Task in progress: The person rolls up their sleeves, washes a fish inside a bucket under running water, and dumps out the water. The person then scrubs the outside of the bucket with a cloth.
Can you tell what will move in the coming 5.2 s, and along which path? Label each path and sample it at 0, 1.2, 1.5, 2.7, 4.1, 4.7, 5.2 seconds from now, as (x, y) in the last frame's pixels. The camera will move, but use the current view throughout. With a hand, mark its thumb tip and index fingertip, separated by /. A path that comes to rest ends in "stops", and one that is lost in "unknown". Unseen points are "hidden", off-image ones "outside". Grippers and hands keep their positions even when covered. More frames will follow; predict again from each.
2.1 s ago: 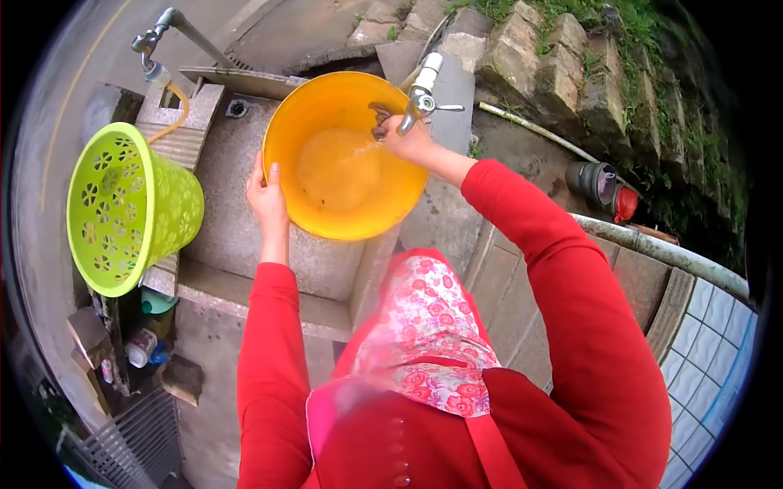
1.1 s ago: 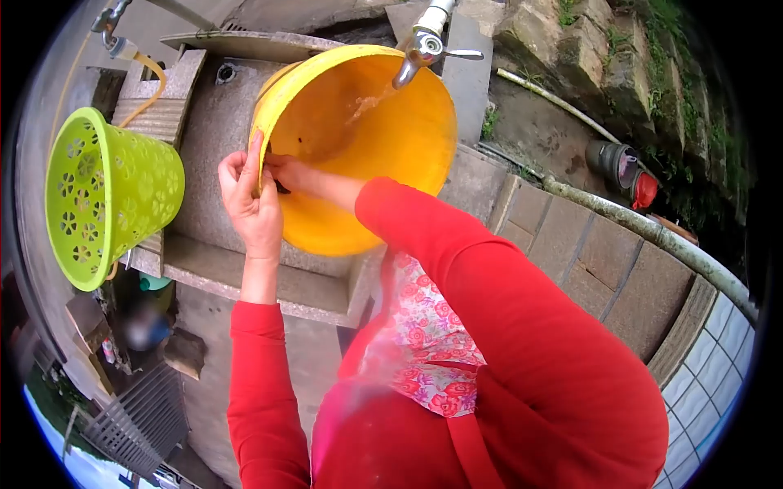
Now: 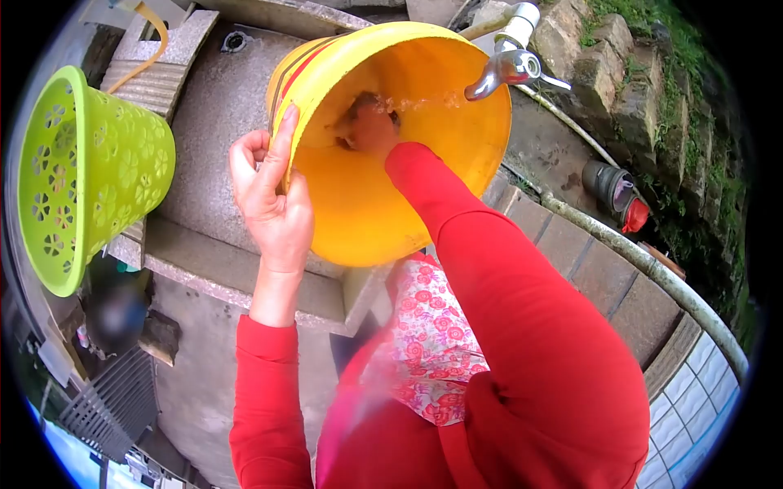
yellow plastic bucket: (385, 141) (411, 147) (416, 129) (406, 148) (418, 108) (415, 118) (431, 134)
dark gray cloth: (363, 116) (439, 197) (343, 248) (367, 257) hidden (415, 134) (419, 118)
left hand: (290, 174)/(295, 116) (301, 168)/(295, 105) (298, 160)/(293, 98) (310, 166)/(273, 122) (309, 91)/(339, 22) (352, 61)/(383, 14) (342, 80)/(382, 28)
right hand: (352, 131)/(349, 116) (452, 240)/(443, 211) (341, 222)/(302, 206) (348, 221)/(308, 231) (282, 183)/(261, 174) (422, 165)/(418, 145) (435, 132)/(424, 107)

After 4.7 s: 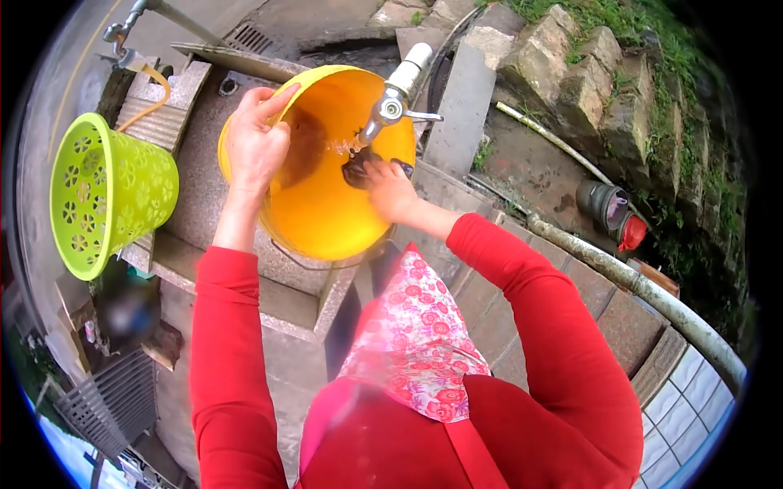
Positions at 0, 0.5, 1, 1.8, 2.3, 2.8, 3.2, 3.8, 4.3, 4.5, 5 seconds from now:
yellow plastic bucket: (324, 163) (337, 173) (344, 165) (315, 161) (302, 155) (294, 168) (296, 169) (292, 166) (291, 170) (292, 175) (285, 179)
dark gray cloth: (365, 167) (368, 154) (313, 147) (244, 143) (233, 140) (292, 141) (273, 112) (304, 140) (245, 126) (285, 118) (270, 102)
left hand: (276, 127)/(295, 88) (269, 142)/(292, 101) (265, 147)/(290, 100) (238, 156)/(254, 107) (230, 151)/(245, 103) (219, 164)/(235, 116) (213, 165)/(221, 121) (212, 159)/(220, 115) (222, 153)/(237, 109) (227, 152)/(244, 108) (209, 164)/(215, 122)
right hand: (370, 194)/(369, 177) (381, 165)/(373, 144) (262, 210)/(244, 190) (250, 172)/(254, 150) (224, 172)/(221, 155) (285, 173)/(293, 155) (229, 119)/(230, 116) (285, 153)/(287, 152) (264, 148)/(247, 137) (299, 131)/(292, 115) (271, 103)/(276, 105)

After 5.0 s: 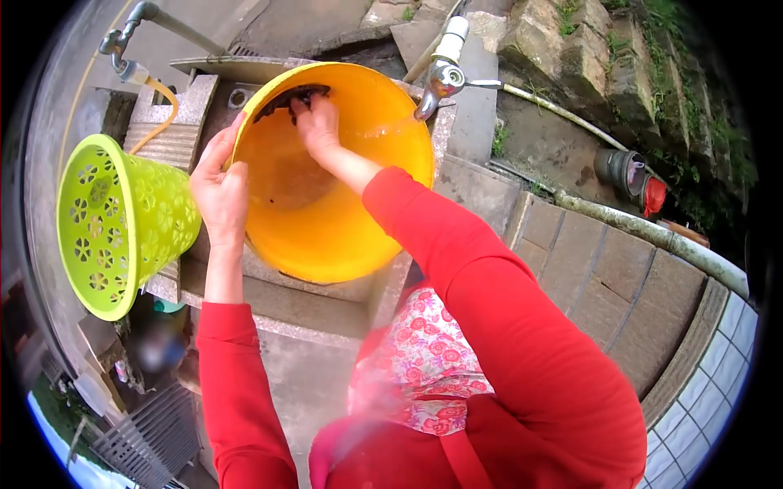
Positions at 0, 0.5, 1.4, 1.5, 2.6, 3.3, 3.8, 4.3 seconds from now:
yellow plastic bucket: (333, 171) (353, 175) (322, 166) (318, 173) (210, 292) hidden (140, 447) (341, 239)
dark gray cloth: (294, 99) (291, 138) (290, 240) (291, 245) hidden hidden hidden (353, 281)
left hand: (240, 165)/(243, 116) (275, 177)/(293, 121) (228, 186)/(205, 166) (224, 196)/(199, 186) (210, 448)/(194, 425) unknown
right hand: (295, 100)/(300, 102) (263, 124)/(259, 130) (299, 281)/(292, 248) (297, 284)/(293, 262) (306, 131)/(279, 154) outside outside/(351, 2) (371, 306)/(388, 289)

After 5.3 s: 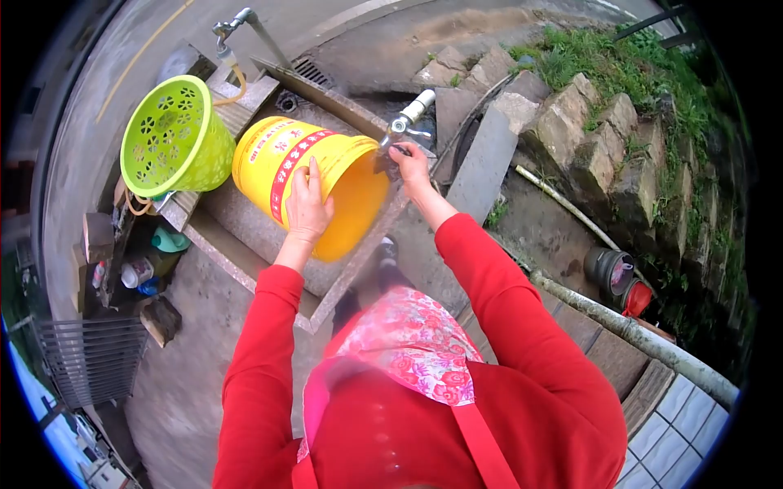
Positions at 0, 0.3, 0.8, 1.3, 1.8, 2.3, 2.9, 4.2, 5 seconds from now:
yellow plastic bucket: (310, 181) (317, 179) (329, 170) (322, 169) (312, 168) (300, 170) (330, 176) (333, 183) (333, 189)
dark gray cloth: (387, 159) (401, 157) (376, 147) (375, 144) (354, 161) (382, 170) (308, 192) (330, 141) (332, 144)
left hand: (325, 196)/(310, 158) (344, 212)/(322, 184) (364, 222)/(349, 180) (357, 217)/(338, 177) (342, 223)/(334, 178) (288, 233)/(248, 223) (300, 205)/(279, 194) (314, 228)/(287, 210) (320, 242)/(291, 227)
right hand: (389, 151)/(392, 146) (386, 165)/(392, 158) (381, 153)/(386, 153) (379, 156)/(392, 148) (360, 164)/(368, 159) (391, 156)/(389, 161) (305, 210)/(309, 201) (318, 163)/(316, 149) (312, 168)/(308, 157)

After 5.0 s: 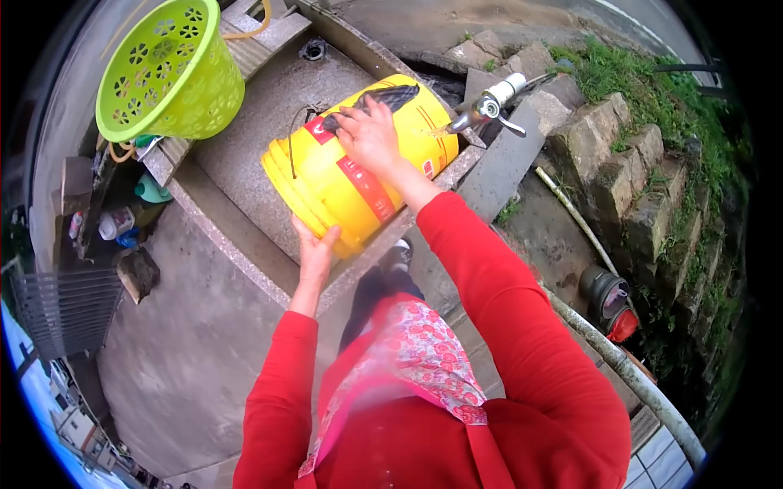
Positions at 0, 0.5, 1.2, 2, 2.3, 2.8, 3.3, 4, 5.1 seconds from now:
dark gray cloth: (373, 105) (376, 149) (393, 121) (409, 94) (339, 148) (291, 171) (274, 150) (330, 138) (419, 113)
left hand: (337, 227)/(302, 201) (342, 213)/(308, 190) (450, 117)/(448, 110) (322, 187)/(278, 191) (331, 192)/(282, 196) (325, 197)/(303, 191) (332, 196)/(297, 195) (288, 178)/(278, 162) (287, 169)/(287, 157)
right hand: (341, 130)/(339, 115) (359, 199)/(351, 177) (446, 127)/(446, 117) (398, 108)/(403, 90) (343, 186)/(329, 170) (289, 204)/(275, 188) (261, 168)/(269, 158) (327, 159)/(321, 145) (383, 126)/(390, 108)

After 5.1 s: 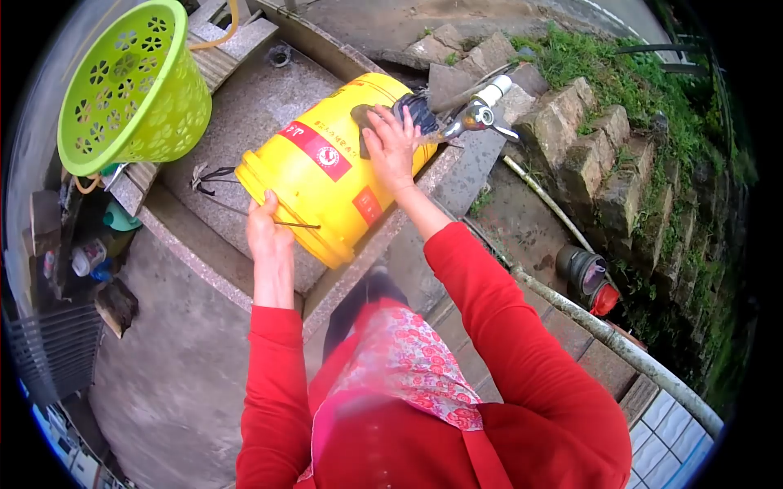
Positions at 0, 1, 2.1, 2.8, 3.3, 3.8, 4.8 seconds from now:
yellow plastic bucket: (336, 165) (335, 165) (337, 160) (329, 154) (336, 157) (341, 157) (321, 150)
dark gray cloth: (401, 119) (407, 112) (368, 119) (343, 168) (304, 195) (226, 178) (350, 94)
left hand: (268, 188)/(266, 175) (343, 253)/(337, 241) (343, 252)/(340, 241) (340, 243)/(340, 233) (348, 247)/(352, 257) (346, 247)/(348, 241) (275, 197)/(261, 193)
right hand: (364, 134)/(371, 115) (398, 124)/(423, 110) (340, 154)/(345, 121) (320, 214)/(312, 188) (313, 236)/(298, 231) (241, 197)/(242, 196) (334, 103)/(332, 90)

